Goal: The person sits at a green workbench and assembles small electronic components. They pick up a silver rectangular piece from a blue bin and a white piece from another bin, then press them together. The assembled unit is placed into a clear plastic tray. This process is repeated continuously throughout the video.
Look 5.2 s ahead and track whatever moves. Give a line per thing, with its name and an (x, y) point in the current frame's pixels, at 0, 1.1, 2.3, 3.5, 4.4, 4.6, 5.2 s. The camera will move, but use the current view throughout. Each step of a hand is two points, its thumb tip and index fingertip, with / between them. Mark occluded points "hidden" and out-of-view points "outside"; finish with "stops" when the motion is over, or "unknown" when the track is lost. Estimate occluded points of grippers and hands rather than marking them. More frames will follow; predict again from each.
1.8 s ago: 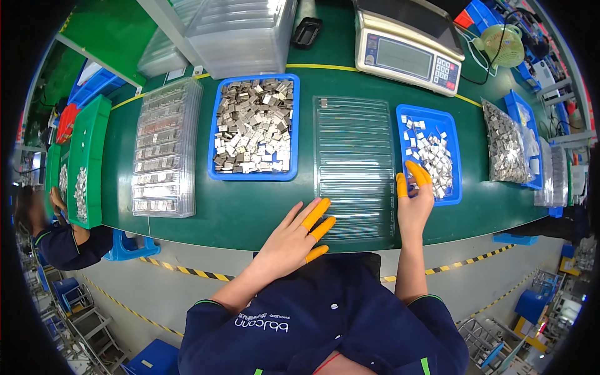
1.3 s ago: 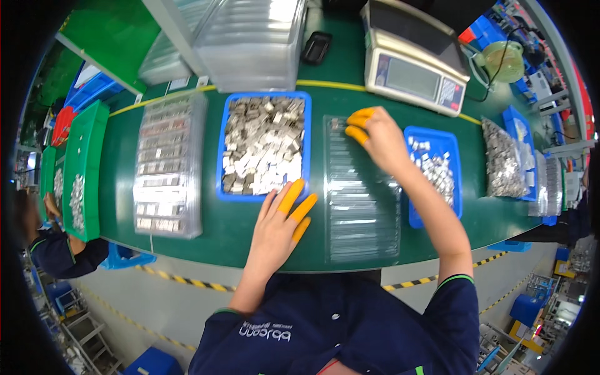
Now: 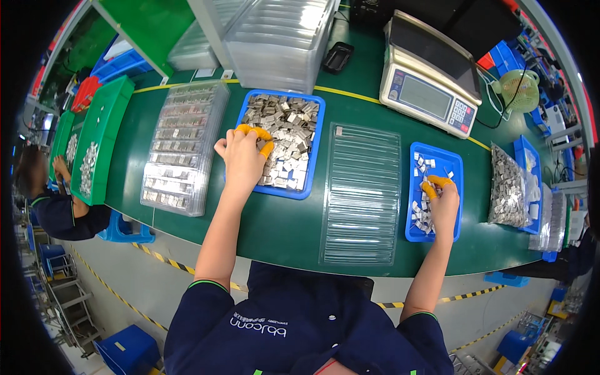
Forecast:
silver rectangular metal shell: hidden (345, 153) (359, 163) (354, 163) (353, 164) (355, 169) (355, 213)
small white insert piece: hidden (363, 161) (362, 163) (358, 165) (356, 168) (358, 173) hidden
left hand: (268, 146)/(263, 136) (338, 154)/(343, 151) (348, 172)/(351, 160) (345, 169)/(345, 158) (343, 173)/(345, 160) (344, 176)/(347, 166) (345, 219)/(351, 205)
right hand: (427, 188)/(434, 179) (359, 167)/(358, 152) (365, 170)/(366, 160) (360, 176)/(362, 168) (361, 176)/(363, 166) (361, 181)/(363, 171) (358, 224)/(360, 210)

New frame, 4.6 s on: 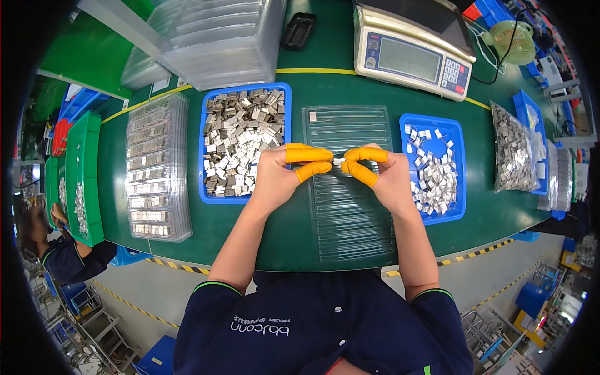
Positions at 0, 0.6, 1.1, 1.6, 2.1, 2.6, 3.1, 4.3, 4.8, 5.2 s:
silver rectangular metal shell: (336, 161) (340, 218) (333, 175) (327, 141) (321, 114) stops
left hand: (325, 168)/(327, 157) (332, 220)/(336, 204) (321, 213)/(324, 191) (352, 222)/(348, 191) (348, 220)/(347, 193) (346, 220)/(344, 195) (343, 218)/(346, 193) (317, 230)/(315, 214) (319, 262)/(323, 253) (321, 270)/(330, 260)
right hand: (346, 170)/(346, 159) (346, 226)/(346, 210) (336, 213)/(333, 200) (333, 117)/(334, 109) (334, 123)/(330, 112) (341, 126)/(339, 111) (336, 136)/(338, 120) (318, 224)/(312, 192) (332, 255)/(322, 228) (336, 268)/(318, 241)

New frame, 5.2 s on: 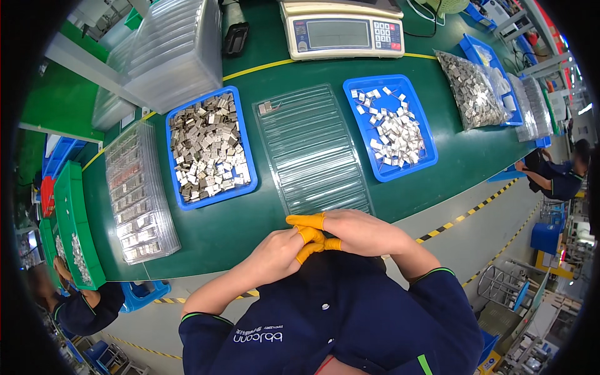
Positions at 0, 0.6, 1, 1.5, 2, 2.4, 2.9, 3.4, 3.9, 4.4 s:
left hand: (309, 251)/(314, 237) (336, 236)/(338, 222) (352, 232)/(344, 195) (342, 196)/(335, 181) (373, 193)/(374, 180) (365, 190)/(366, 175) (345, 183)/(343, 168) (334, 180)/(333, 163) (337, 180)/(335, 172) (341, 181)/(340, 169)
right hand: (322, 244)/(295, 219) (328, 236)/(315, 200) (336, 215)/(335, 180) (339, 177)/(326, 147) (387, 159)/(366, 137) (367, 163)/(371, 151) (349, 160)/(358, 151) (340, 160)/(344, 151) (341, 164)/(342, 155) (347, 163)/(351, 152)

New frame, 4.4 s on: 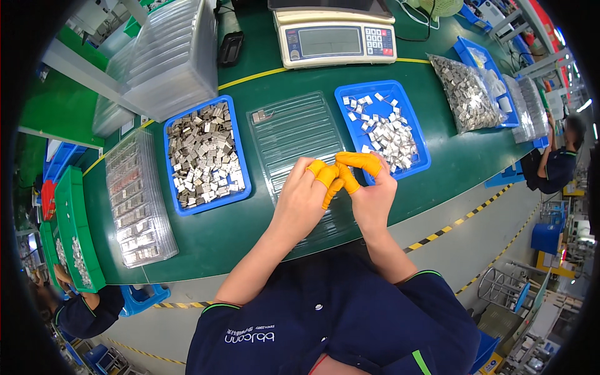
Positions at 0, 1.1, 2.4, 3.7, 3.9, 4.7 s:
left hand: (332, 187)/(331, 175) (339, 191)/(333, 179) (314, 206)/(306, 198) (311, 209)/(304, 201) (318, 206)/(309, 201) (319, 220)/(321, 205)
right hand: (338, 169)/(342, 159) (333, 176)/(340, 162) (306, 190)/(305, 174) (306, 194)/(304, 179) (311, 189)/(310, 177) (299, 219)/(291, 187)

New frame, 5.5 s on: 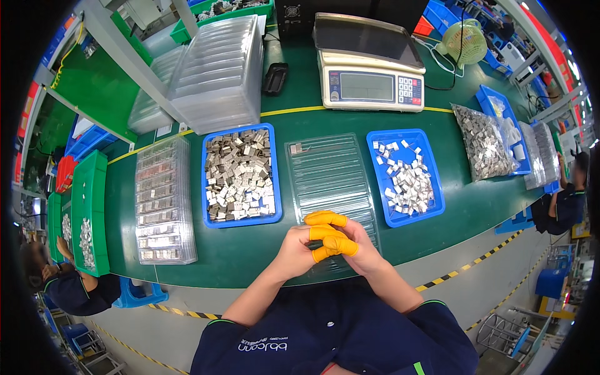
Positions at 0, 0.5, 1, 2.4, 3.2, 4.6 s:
left hand: (338, 251)/(339, 238) (334, 249)/(333, 237) (328, 253)/(328, 244) (345, 237)/(342, 226) (348, 258)/(358, 246) (328, 227)/(329, 215)
right hand: (326, 241)/(312, 218) (324, 233)/(303, 220) (318, 234)/(306, 216) (347, 210)/(308, 211) (352, 218)/(332, 209) (329, 212)/(338, 185)

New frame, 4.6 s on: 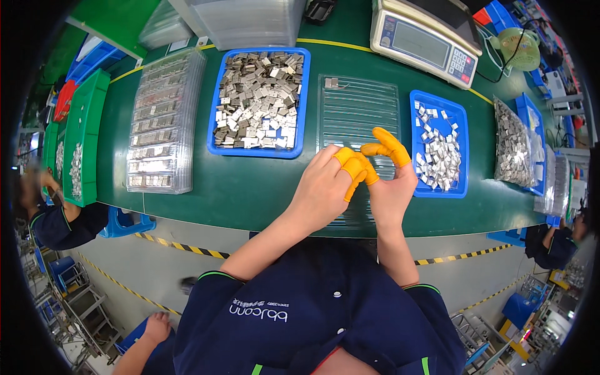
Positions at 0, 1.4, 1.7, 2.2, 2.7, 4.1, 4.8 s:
small white insert piece: hidden hidden hidden hidden hidden (452, 139) (370, 150)
left hand: (352, 178)/(358, 165) (368, 184)/(364, 153) (374, 199)/(373, 168) (345, 194)/(352, 164) (342, 191)/(346, 164) (292, 91)/(291, 87) (350, 173)/(354, 165)
right hand: (357, 161)/(375, 133) (354, 164)/(351, 143) (358, 173)/(365, 157) (422, 157)/(437, 142) (422, 155)/(429, 146) (447, 149)/(452, 142) (372, 159)/(377, 147)

